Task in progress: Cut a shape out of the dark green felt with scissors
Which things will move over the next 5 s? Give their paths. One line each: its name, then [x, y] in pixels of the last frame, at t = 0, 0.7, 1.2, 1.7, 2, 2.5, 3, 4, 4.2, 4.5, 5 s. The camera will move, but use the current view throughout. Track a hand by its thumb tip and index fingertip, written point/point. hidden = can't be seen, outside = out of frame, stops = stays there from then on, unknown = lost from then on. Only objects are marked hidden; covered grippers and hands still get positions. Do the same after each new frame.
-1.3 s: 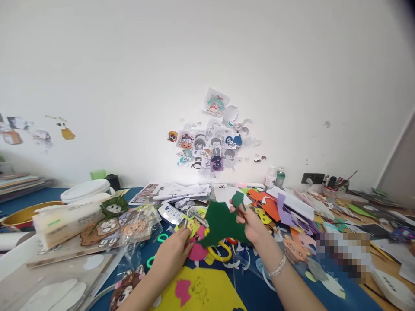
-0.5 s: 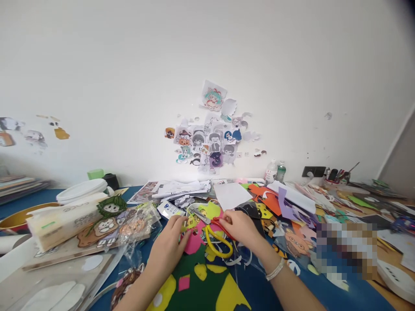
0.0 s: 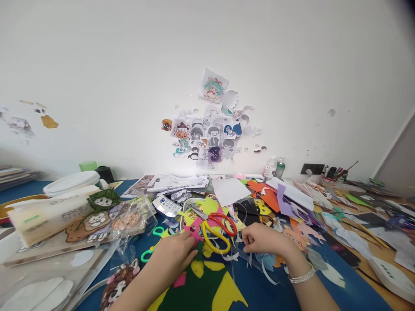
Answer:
blue pen: hidden hidden [223, 224] [226, 231] [230, 239] [229, 260] [224, 266] stops
left hand: [195, 250]/[192, 252] [200, 243]/[200, 246] [209, 250]/[209, 254] [209, 251]/[201, 264] [208, 261]/[197, 279] [198, 284]/[188, 300] [195, 287]/[190, 304] [195, 286]/[190, 301] stops
right hand: [247, 247]/[250, 250] [228, 221]/[228, 227] [217, 233]/[228, 240] [219, 228]/[217, 244] [231, 228]/[225, 239] [217, 255]/[217, 276] [204, 268]/[218, 286] [205, 273]/[222, 290] [206, 274]/[223, 291] [206, 273]/[224, 290] [205, 270]/[222, 290]

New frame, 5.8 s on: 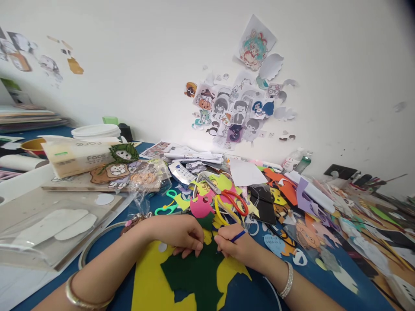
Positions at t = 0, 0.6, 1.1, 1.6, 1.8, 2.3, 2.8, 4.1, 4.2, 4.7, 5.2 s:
blue pen: [233, 239] [233, 239] [233, 239] [234, 237] [234, 238] [234, 237] [235, 237] [235, 236] [235, 236] [236, 233] [244, 227]
left hand: [204, 249]/[196, 260] [204, 249]/[196, 259] [203, 248]/[196, 259] [203, 248]/[196, 258] [204, 248]/[196, 259] [204, 247]/[196, 258] [203, 248]/[196, 259] [205, 248]/[196, 259] [205, 247]/[195, 258] [205, 249]/[195, 258] [215, 242]/[206, 240]
right hand: [214, 236]/[227, 256] [214, 236]/[230, 257] [215, 238]/[231, 259] [216, 232]/[230, 253] [216, 233]/[229, 254] [216, 235]/[232, 255] [217, 235]/[230, 254] [217, 232]/[231, 253] [217, 233]/[231, 254] [219, 230]/[229, 249] [228, 220]/[226, 233]

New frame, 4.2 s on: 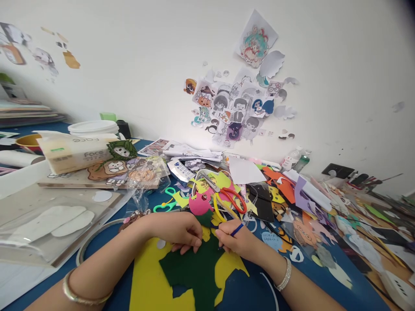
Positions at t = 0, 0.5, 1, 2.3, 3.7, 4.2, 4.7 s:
red and yellow scissors: [220, 196] [220, 196] [220, 196] [220, 196] [235, 178] [264, 176] [266, 174]
blue pen: [233, 233] [234, 231] [242, 225] [248, 199] hidden hidden hidden
left hand: [203, 244]/[193, 255] [203, 245]/[193, 254] [213, 240]/[204, 237] [206, 261]/[213, 229] unknown
right hand: [215, 230]/[229, 251] [217, 227]/[226, 246] [227, 217]/[224, 231] [245, 199]/[255, 211] [234, 188]/[242, 181] [252, 177]/[262, 175] [256, 175]/[263, 174]

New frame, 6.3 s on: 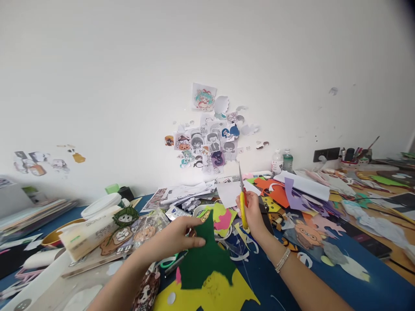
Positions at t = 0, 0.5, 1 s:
dark green felt sheet: [204, 258] [207, 205] [209, 212]
red and yellow scissors: [243, 196] [239, 200] [235, 208]
left hand: [208, 241]/[201, 244] [200, 203]/[191, 212] [215, 219]/[207, 231]
right hand: [235, 199]/[244, 195] [231, 201]/[239, 201] [224, 210]/[233, 203]

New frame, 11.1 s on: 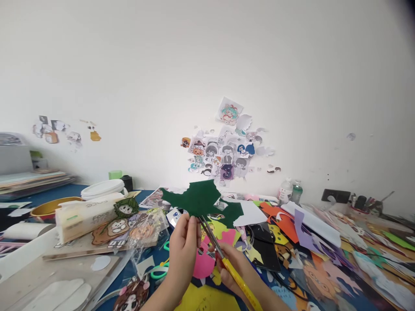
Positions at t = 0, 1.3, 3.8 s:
dark green felt sheet: [202, 200] [230, 224] [235, 219]
red and yellow scissors: [224, 257] [232, 252] [233, 264]
left hand: [196, 217]/[196, 235] [210, 223]/[203, 237] [207, 222]/[211, 217]
right hand: [219, 268]/[207, 252] [223, 264]/[216, 245] [237, 256]/[215, 276]

